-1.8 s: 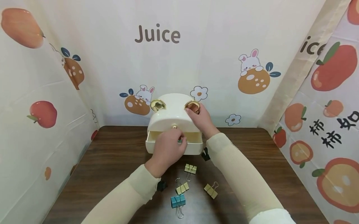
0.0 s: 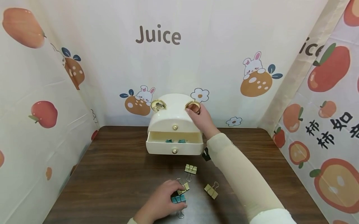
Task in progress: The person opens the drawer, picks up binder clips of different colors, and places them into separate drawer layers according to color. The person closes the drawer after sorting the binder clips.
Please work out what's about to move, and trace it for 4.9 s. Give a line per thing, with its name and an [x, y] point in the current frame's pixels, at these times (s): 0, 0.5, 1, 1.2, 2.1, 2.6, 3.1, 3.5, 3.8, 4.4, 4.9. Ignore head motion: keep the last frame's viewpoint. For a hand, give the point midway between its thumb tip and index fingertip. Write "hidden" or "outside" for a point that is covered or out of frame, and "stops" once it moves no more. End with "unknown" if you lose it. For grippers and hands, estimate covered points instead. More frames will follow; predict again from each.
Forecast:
teal binder clip: [179, 200] [180, 202] [181, 205] [182, 206] [183, 205] [184, 206] [184, 207] [179, 206] [175, 194] [174, 153] [177, 137]
left hand: [186, 200] [188, 207] [186, 203] [187, 203] [188, 201] [189, 202] [189, 203] [184, 203] [178, 191] [177, 153] [178, 134]

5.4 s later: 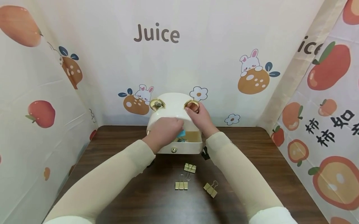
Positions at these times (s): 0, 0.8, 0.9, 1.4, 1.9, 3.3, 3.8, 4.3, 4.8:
teal binder clip: [182, 134] [190, 137] [191, 138] [196, 140] hidden [192, 139] stops
left hand: [179, 128] [192, 131] [193, 132] [191, 136] [194, 134] [174, 152] [173, 154] [177, 153] [177, 152]

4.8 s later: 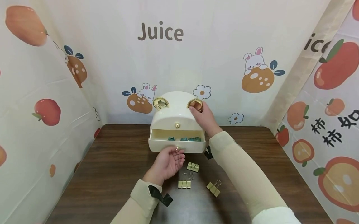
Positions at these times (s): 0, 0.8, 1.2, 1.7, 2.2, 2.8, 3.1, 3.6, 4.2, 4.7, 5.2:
cream middle drawer with gold knob: [177, 142] [178, 141] [177, 137] [177, 135] [174, 135] stops
left hand: [180, 151] [179, 148] [181, 143] [181, 139] [180, 140] [177, 133] [167, 105] [161, 94] [168, 100] [163, 102] [164, 102]
right hand: [192, 105] [193, 104] [192, 105] [193, 105] [193, 105] [193, 105] [196, 102] [200, 111] [181, 128] [171, 132] [177, 126]

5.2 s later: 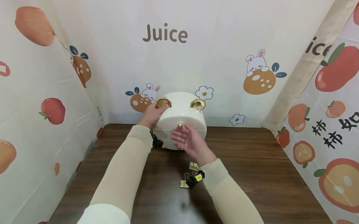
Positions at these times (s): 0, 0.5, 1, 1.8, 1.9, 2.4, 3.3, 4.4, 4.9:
cream arched top drawer with gold knob: [180, 124] [180, 125] [180, 124] [179, 128] [179, 129] [180, 132] stops
right hand: [179, 127] [177, 125] [177, 125] [177, 131] [177, 133] [178, 136] [178, 141] [200, 153] [211, 163]

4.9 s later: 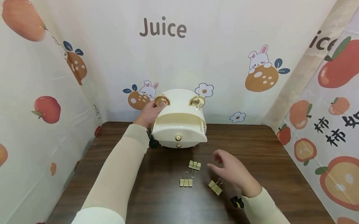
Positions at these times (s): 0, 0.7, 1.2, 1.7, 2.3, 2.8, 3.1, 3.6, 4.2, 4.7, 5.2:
yellow binder clip: [215, 187] [215, 189] [215, 189] [213, 184] [211, 170] [210, 152] [210, 134] [190, 115] [175, 118] [169, 122] hidden
right hand: [211, 162] [212, 184] [215, 186] [214, 186] [210, 173] [210, 150] [208, 134] [187, 115] [171, 118] [168, 123] [166, 127]

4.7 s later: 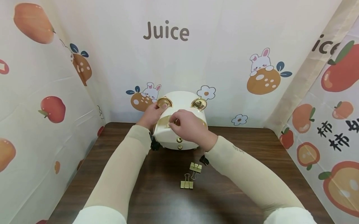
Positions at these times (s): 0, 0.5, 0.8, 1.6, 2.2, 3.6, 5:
right hand: [170, 125] [168, 128] [168, 127] [171, 122] [180, 134] [188, 169] [196, 169]

